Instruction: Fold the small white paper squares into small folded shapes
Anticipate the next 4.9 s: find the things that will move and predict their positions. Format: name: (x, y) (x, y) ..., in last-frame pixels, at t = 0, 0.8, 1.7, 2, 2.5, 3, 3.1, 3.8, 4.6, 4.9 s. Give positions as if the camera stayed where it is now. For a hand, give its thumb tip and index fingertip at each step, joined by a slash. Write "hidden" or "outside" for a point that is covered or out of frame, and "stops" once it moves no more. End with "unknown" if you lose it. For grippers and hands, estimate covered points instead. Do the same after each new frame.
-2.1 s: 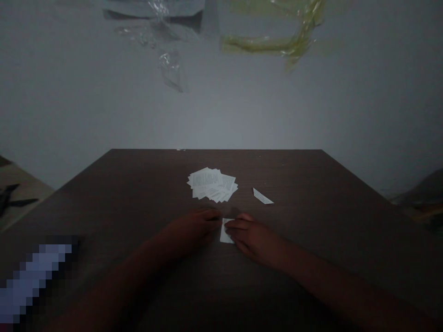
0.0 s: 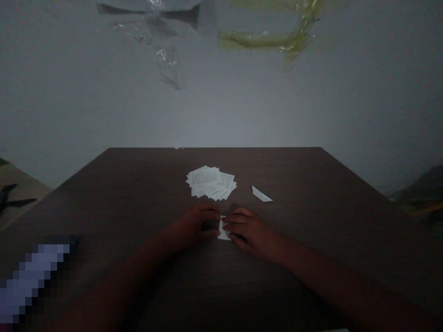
left hand: (214, 233)/(220, 223) (206, 239)/(214, 246) (210, 234)/(218, 233) (210, 233)/(217, 237) (210, 229)/(219, 227) (211, 231)/(217, 233) (211, 231)/(216, 235) (215, 228)/(219, 228) (207, 237)/(217, 244) (205, 238)/(215, 244)
right hand: (228, 237)/(217, 234) (227, 241)/(218, 232) (226, 240)/(216, 232) (225, 239)/(217, 231) (224, 243)/(217, 231) (229, 237)/(223, 229) (231, 234)/(225, 228) (227, 235)/(223, 233) (227, 235)/(221, 230) (227, 235)/(220, 229)

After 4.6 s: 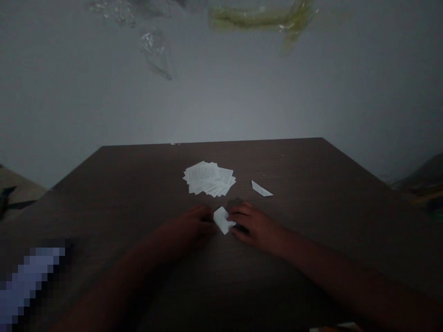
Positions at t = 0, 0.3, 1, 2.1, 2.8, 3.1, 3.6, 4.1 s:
left hand: (207, 233)/(217, 240) (205, 235)/(215, 240) (205, 236)/(215, 241) (223, 215)/(217, 212) (221, 219)/(216, 213) (222, 218)/(215, 212) (222, 216)/(210, 211) (221, 219)/(210, 212)
right hand: (227, 231)/(221, 226) (227, 231)/(220, 225) (225, 228)/(221, 227) (230, 215)/(233, 213) (230, 216)/(235, 212) (228, 221)/(232, 213) (226, 220)/(232, 212) (230, 221)/(236, 212)

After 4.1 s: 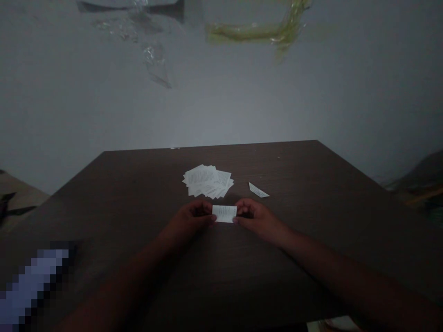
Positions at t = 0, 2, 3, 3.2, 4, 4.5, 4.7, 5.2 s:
small white paper square: (224, 214) hidden (226, 231) (225, 230) (224, 225) (223, 222) (227, 217) (227, 225)
right hand: (228, 222)/(234, 213) (232, 215)/(240, 211) (227, 226)/(232, 232) (225, 228)/(230, 238) (228, 227)/(229, 238) (231, 222)/(226, 230) (234, 218)/(229, 226) (229, 228)/(224, 234)

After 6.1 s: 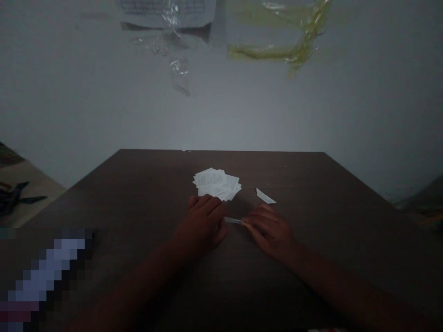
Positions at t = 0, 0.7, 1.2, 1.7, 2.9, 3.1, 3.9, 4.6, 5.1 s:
left hand: (215, 217)/(220, 220) (215, 217)/(217, 223) (226, 223)/(230, 229) (217, 219)/(221, 223) (226, 226)/(229, 235) (222, 224)/(226, 232) (223, 214)/(223, 223) (222, 226)/(228, 222) (221, 225)/(225, 230)
right hand: (243, 221)/(237, 226) (245, 224)/(233, 226) (239, 226)/(228, 231) (243, 225)/(234, 229) (251, 218)/(249, 224) (254, 212)/(250, 216) (253, 209)/(251, 211) (239, 225)/(228, 225) (233, 231)/(227, 227)

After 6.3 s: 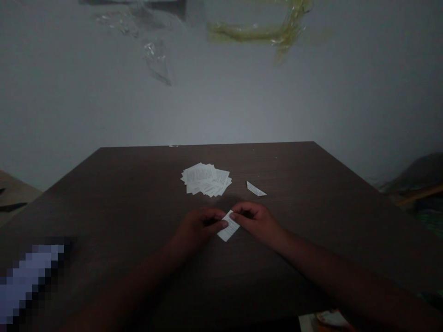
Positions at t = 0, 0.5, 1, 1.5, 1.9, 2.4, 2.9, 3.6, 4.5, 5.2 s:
small white paper square: (228, 225) (229, 224) (230, 222) (226, 230) (223, 225) (223, 222) (229, 222) (227, 233) (203, 203) (224, 226)
left hand: (227, 223)/(228, 225) (225, 220)/(227, 222) (223, 223)/(221, 223) (225, 223)/(222, 226) (223, 216)/(217, 221) (223, 214)/(217, 217) (228, 220)/(218, 223) (225, 223)/(222, 227) (198, 193)/(193, 199) (224, 218)/(227, 227)

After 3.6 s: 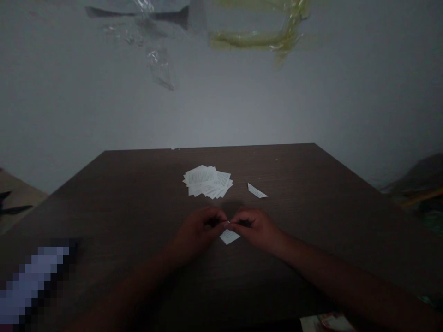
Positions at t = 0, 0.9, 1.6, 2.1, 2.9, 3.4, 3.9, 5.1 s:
small white paper square: (229, 234) (205, 205) (226, 228) (226, 216) (227, 219) (227, 221) (227, 226) (220, 216)
left hand: (226, 225)/(224, 229) (200, 195)/(195, 201) (226, 219)/(229, 228) (218, 209)/(221, 217) (219, 224)/(222, 229) (216, 219)/(220, 218) (219, 221)/(222, 231) (211, 224)/(214, 224)
right hand: (222, 227)/(227, 233) (232, 213)/(231, 214) (228, 221)/(231, 224) (236, 213)/(237, 214) (228, 221)/(223, 225) (231, 218)/(226, 222) (227, 221)/(226, 225) (231, 221)/(225, 223)

